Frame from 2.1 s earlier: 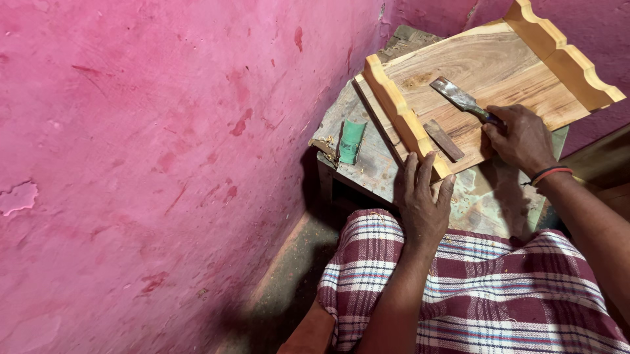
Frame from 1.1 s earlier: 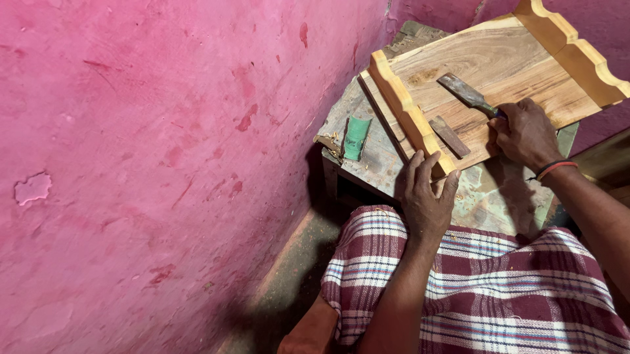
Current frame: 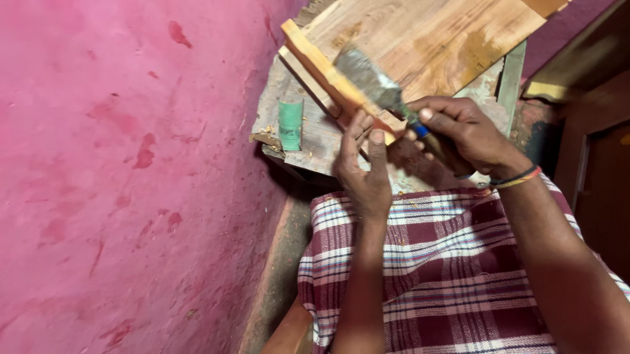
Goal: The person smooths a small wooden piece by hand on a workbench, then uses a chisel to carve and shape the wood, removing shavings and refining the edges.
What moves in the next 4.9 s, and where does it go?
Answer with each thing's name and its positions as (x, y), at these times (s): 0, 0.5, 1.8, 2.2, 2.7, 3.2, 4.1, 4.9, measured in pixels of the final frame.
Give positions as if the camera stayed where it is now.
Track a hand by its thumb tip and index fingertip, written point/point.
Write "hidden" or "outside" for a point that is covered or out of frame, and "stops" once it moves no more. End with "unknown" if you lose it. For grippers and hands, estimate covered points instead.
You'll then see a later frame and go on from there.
wide chisel with wooden handle and blue band: (408, 118) (433, 146) (457, 94) (457, 95) (467, 88) (490, 77) (468, 72) (459, 72)
left hand: (377, 134)/(364, 116) (363, 128)/(364, 130) (409, 141)/(417, 133) (409, 143)/(416, 134) (419, 152)/(419, 131) (348, 121)/(345, 112) (329, 90)/(323, 83) (334, 92)/(328, 86)
right hand: (424, 115)/(404, 115) (478, 122)/(439, 133) (440, 106)/(421, 114) (440, 106)/(421, 116) (452, 98)/(432, 104) (473, 97)/(463, 90) (479, 75)/(444, 88) (469, 71)/(427, 75)

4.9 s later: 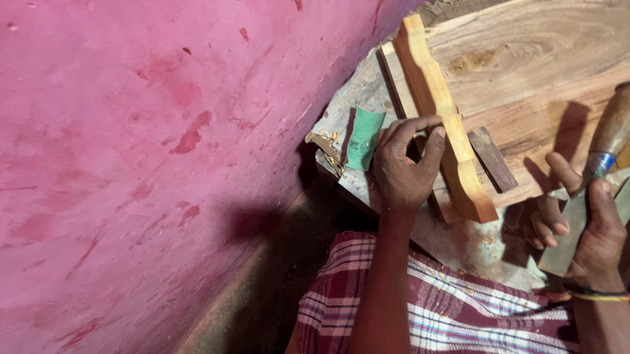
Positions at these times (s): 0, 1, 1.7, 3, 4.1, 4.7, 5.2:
wide chisel with wooden handle and blue band: (595, 175) (584, 169) (455, 59) (440, 66) (452, 64) (454, 66) (447, 70)
left hand: (441, 130)/(435, 119) (445, 164)/(436, 142) (449, 155)/(443, 151) (448, 142)/(445, 152) (450, 143)/(446, 149) (451, 148)/(446, 135) (451, 150)/(452, 145)
right hand: (608, 180)/(550, 157) (598, 187)/(539, 157) (474, 59)/(429, 44) (458, 68)/(420, 62) (470, 66)/(433, 54) (471, 67)/(433, 52) (468, 73)/(428, 64)

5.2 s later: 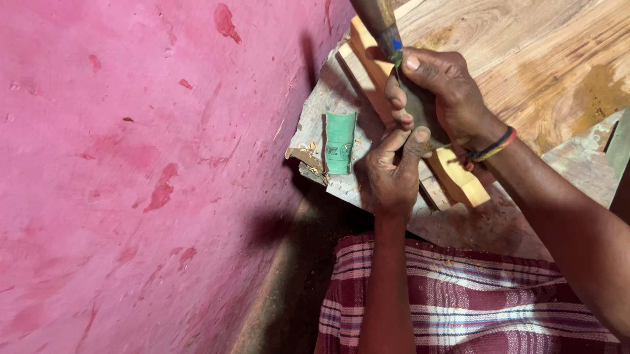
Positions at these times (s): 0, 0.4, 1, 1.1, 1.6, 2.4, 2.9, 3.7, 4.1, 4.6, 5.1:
wide chisel with wooden handle and blue band: (396, 59) (401, 56) (406, 57) (407, 56) (406, 57) (414, 56) (407, 57) (402, 68) (394, 67) (391, 63) (399, 62)
left hand: (423, 134)/(425, 127) (422, 134)/(425, 134) (421, 135)/(420, 123) (421, 135)/(418, 122) (420, 135)/(423, 132) (423, 136)/(422, 133) (425, 134)/(423, 132) (420, 136)/(417, 130) (412, 142)/(410, 128) (429, 132)/(426, 132) (428, 133)/(424, 137)
right hand: (412, 59)/(376, 58) (416, 56)/(379, 67) (418, 60)/(381, 60) (421, 58)/(383, 59) (420, 60)/(382, 60) (420, 61)/(391, 79) (423, 56)/(380, 65) (413, 69)/(388, 95) (405, 78)/(388, 96) (410, 62)/(372, 73) (417, 60)/(374, 69)

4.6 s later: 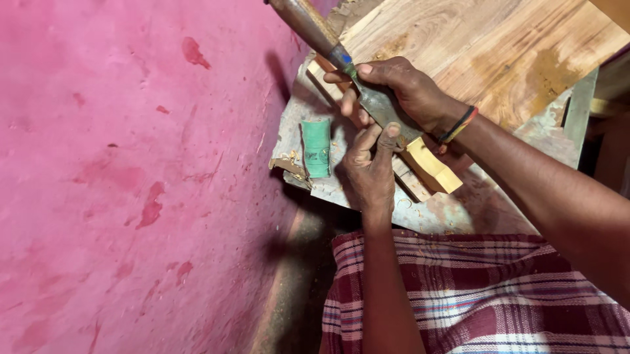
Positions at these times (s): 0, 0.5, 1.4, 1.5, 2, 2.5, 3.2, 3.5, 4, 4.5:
wide chisel with wooden handle and blue band: (350, 71) (357, 69) (359, 76) (358, 77) (364, 63) (360, 65) (363, 72) (369, 71) (361, 73) (364, 74)
left hand: (396, 127)/(395, 128) (395, 128)/(394, 132) (398, 135)/(393, 134) (397, 134)/(393, 135) (399, 127)/(392, 122) (397, 128)/(391, 122) (399, 131)/(389, 126) stops
right hand: (365, 68)/(336, 82) (370, 65)/(336, 78) (371, 76)/(346, 94) (369, 79)/(348, 102) (377, 62)/(343, 74) (372, 65)/(341, 77) (373, 74)/(357, 101) (377, 75)/(362, 102) (372, 67)/(356, 100) (376, 71)/(363, 108)

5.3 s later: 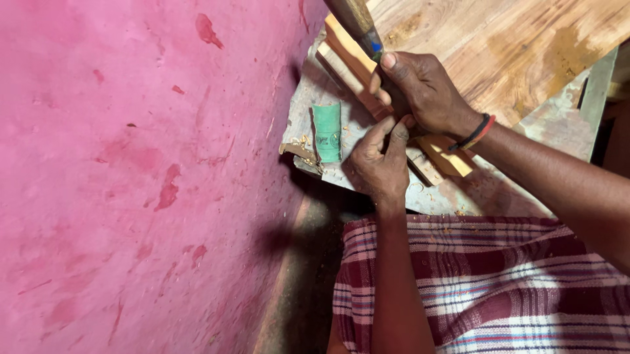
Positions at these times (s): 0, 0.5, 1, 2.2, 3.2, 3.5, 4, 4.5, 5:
wide chisel with wooden handle and blue band: (378, 56) (384, 52) (480, 6) (386, 58) (392, 77) (399, 63) (529, 38) (546, 40) (548, 59)
left hand: (404, 124)/(397, 112) (400, 122)/(390, 114) (433, 137)/(415, 129) (406, 128)/(394, 111) (403, 142)/(403, 132) (408, 136)/(403, 126) (439, 147)/(425, 141) (425, 148)/(422, 148) (395, 135)/(418, 141)
right hand: (390, 55)/(376, 94) (393, 55)/(380, 86) outside (377, 71)/(364, 58) (396, 89)/(392, 111) (402, 71)/(399, 96) outside/(532, 36) (576, 38)/(533, 70) (565, 59)/(533, 90)

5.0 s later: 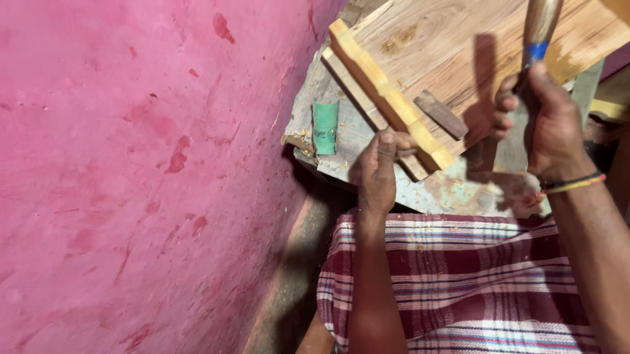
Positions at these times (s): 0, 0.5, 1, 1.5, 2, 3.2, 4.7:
wide chisel with wooden handle and blue band: (530, 71) (528, 145) (562, 164) (569, 166) (567, 148) (560, 108) (558, 82)
wooden board with two scalloped rails: (468, 51) (537, 37) (535, 58) (544, 79) (534, 82) (491, 69) (463, 66)
left hand: (387, 131)/(409, 138) (416, 129)/(422, 79) (437, 163)/(421, 119) (452, 184)/(430, 141) (451, 190)/(427, 152) (472, 191)/(437, 160) (489, 178)/(453, 150)
right hand: (543, 71)/(516, 99) (496, 159)/(506, 168) (527, 161)/(537, 175) (536, 162)/(544, 155) (534, 152)/(544, 143) (534, 119)/(529, 121) (540, 82)/(528, 101)

